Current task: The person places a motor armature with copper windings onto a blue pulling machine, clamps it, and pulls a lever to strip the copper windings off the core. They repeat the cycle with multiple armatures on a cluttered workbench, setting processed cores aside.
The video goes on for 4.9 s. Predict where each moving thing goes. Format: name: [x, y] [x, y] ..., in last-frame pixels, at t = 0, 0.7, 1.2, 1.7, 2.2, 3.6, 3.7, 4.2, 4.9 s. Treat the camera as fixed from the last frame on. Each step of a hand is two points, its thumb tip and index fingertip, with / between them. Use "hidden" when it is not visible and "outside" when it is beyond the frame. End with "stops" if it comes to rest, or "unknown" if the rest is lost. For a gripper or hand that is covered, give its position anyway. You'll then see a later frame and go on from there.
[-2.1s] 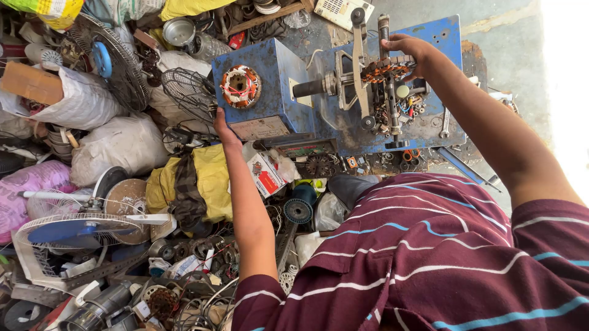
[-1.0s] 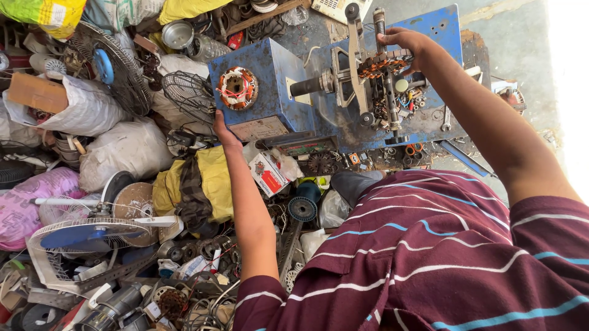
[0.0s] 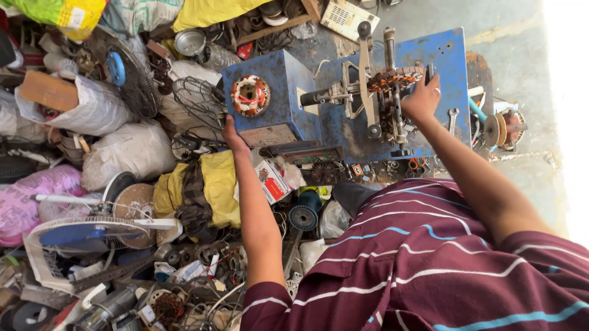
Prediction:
copper-wound armature on a steel shaft: [395, 80] [404, 84] [412, 83] [414, 82] [404, 87] [408, 94] [409, 92] [393, 94] [403, 91]
left hand: [228, 116]/[235, 112] [385, 120]/[381, 103] [389, 79]/[388, 78] [399, 69]/[393, 74] [398, 117]/[398, 111] [392, 60]/[386, 63] [391, 59]/[385, 61] [311, 115]/[304, 109] [229, 139]/[233, 131]
right hand: [394, 96]/[423, 64] [391, 87]/[400, 64] [431, 72]/[427, 65] [430, 71]/[416, 72] [407, 96]/[406, 88] [421, 101]/[435, 96] [420, 101]/[442, 98] [397, 89]/[391, 86] [406, 88]/[401, 85]

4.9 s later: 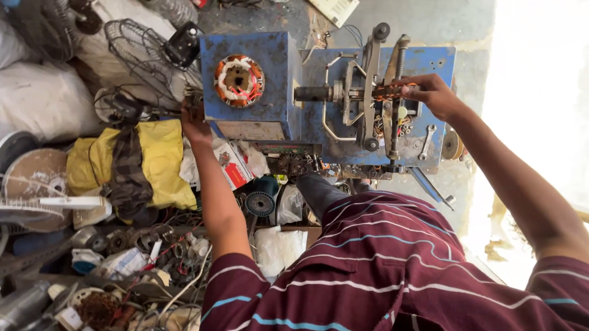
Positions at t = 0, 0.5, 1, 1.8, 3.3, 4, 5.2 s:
copper-wound armature on a steel shaft: [396, 92] [390, 92] [386, 89] [394, 76] [390, 84] [387, 83] [405, 100]
left hand: [182, 107]/[186, 97] [201, 139]/[194, 143] [291, 158]/[295, 162] [312, 144]/[310, 142] [205, 91]/[216, 97] [205, 88]/[215, 96] [213, 110]/[220, 125]
right hand: [401, 91]/[393, 84] [396, 91]/[388, 81] [397, 53]/[389, 59] [393, 55]/[398, 48] [390, 63]/[394, 55] [387, 68]/[381, 66] [406, 78]/[400, 75]

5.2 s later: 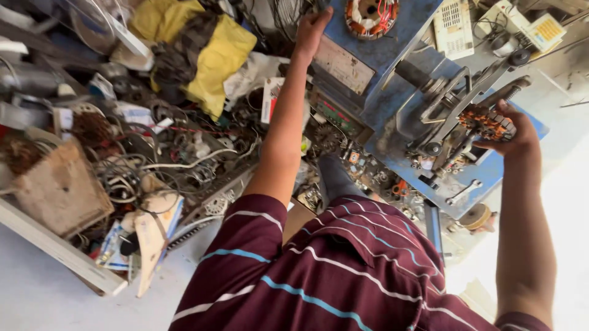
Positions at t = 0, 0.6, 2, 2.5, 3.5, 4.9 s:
left hand: [328, 16]/[320, 36] [323, 21]/[331, 23] [324, 18]/[321, 35] [324, 16]/[318, 33] [319, 15]/[313, 34] [320, 16]/[311, 34]

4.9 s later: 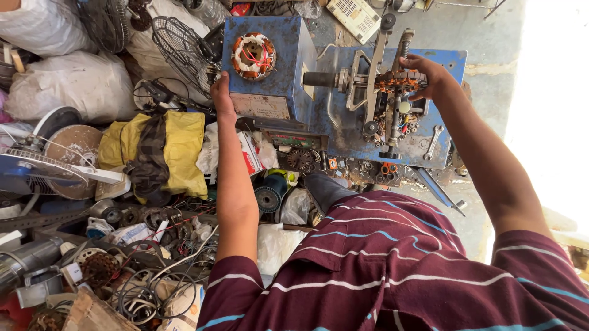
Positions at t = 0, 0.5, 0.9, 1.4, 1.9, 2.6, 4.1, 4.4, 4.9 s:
left hand: [224, 72]/[226, 90] [224, 71]/[227, 89] [225, 71]/[225, 91] [225, 73]/[226, 91] [225, 74]/[231, 85] [224, 74]/[228, 91] [223, 73]/[227, 90] [224, 73]/[230, 86] [224, 76]/[233, 79]

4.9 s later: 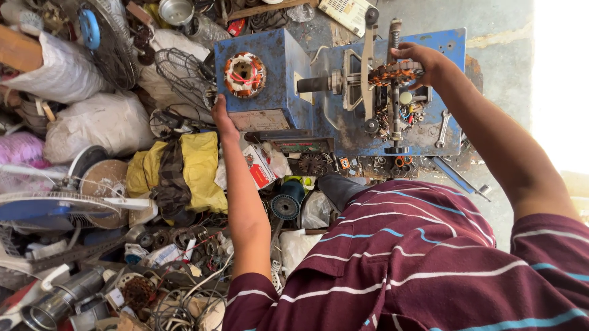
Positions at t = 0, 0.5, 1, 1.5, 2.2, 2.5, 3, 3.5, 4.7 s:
copper-wound armature on a steel shaft: [396, 74] [400, 78] [399, 78] [399, 76] [398, 77] [399, 75] [395, 70] [402, 70] [409, 31]
left hand: [220, 96]/[230, 97] [222, 100]/[230, 110] [221, 98]/[231, 108] [222, 99]/[233, 106] [222, 99]/[232, 106] [222, 99]/[230, 110] [215, 92]/[222, 99] [212, 95]/[215, 94] [400, 39]/[396, 35]
right hand: [392, 49]/[396, 46] [395, 53]/[391, 56] [394, 53]/[395, 57] [393, 51]/[393, 55] [391, 53]/[392, 56] [391, 52]/[392, 52] [401, 86]/[424, 63] [389, 90]/[408, 68] [407, 56]/[413, 37]

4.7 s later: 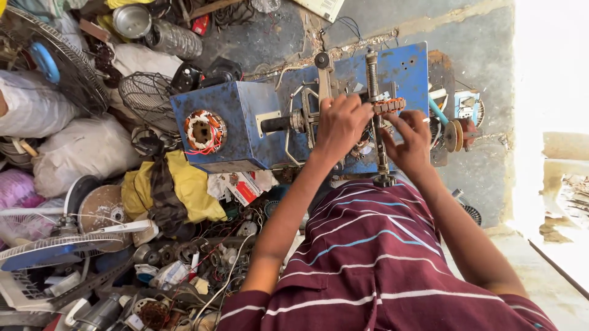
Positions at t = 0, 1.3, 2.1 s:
copper-wound armature on a steel shaft: [382, 107] [384, 101] [372, 118]
left hand: [373, 115]/[369, 111] [353, 76]/[353, 81] [355, 82]/[354, 83]
right hand: [382, 129]/[385, 115] [395, 110]/[404, 101] [380, 117]/[375, 110]

